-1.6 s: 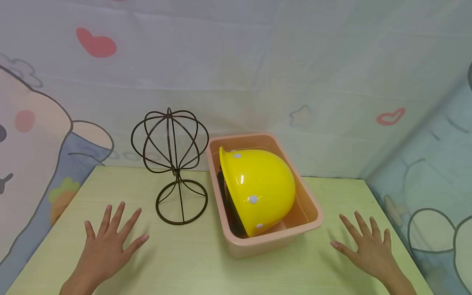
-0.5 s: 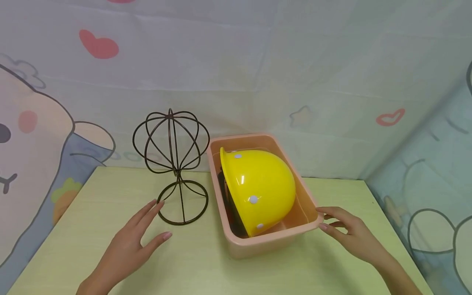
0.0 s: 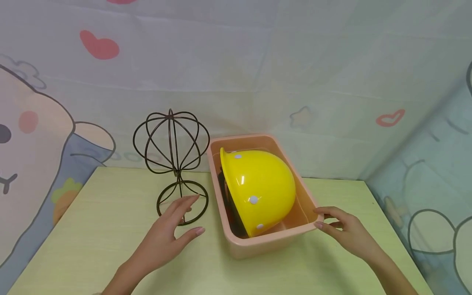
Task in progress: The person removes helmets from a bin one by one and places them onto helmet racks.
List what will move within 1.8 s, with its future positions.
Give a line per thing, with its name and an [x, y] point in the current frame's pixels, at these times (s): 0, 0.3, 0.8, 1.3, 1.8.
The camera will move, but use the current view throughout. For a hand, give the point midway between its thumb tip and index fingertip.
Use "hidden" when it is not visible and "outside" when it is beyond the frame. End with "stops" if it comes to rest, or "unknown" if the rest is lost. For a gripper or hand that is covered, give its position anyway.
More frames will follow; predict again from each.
left hand: [203, 208] [218, 203] [232, 190] [238, 186] [239, 187]

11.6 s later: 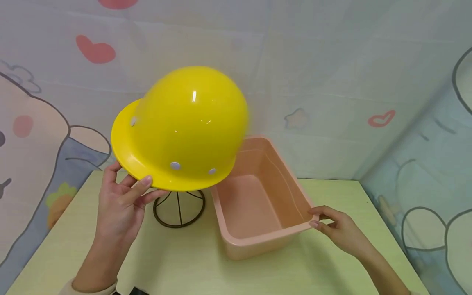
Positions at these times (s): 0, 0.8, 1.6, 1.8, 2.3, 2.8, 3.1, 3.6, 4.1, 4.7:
yellow hard hat: [185, 131] [163, 135] [159, 139] stops
left hand: [146, 166] [129, 172] [127, 176] [127, 177] [128, 177] [129, 179] [130, 180] [134, 182] [130, 182] [129, 184]

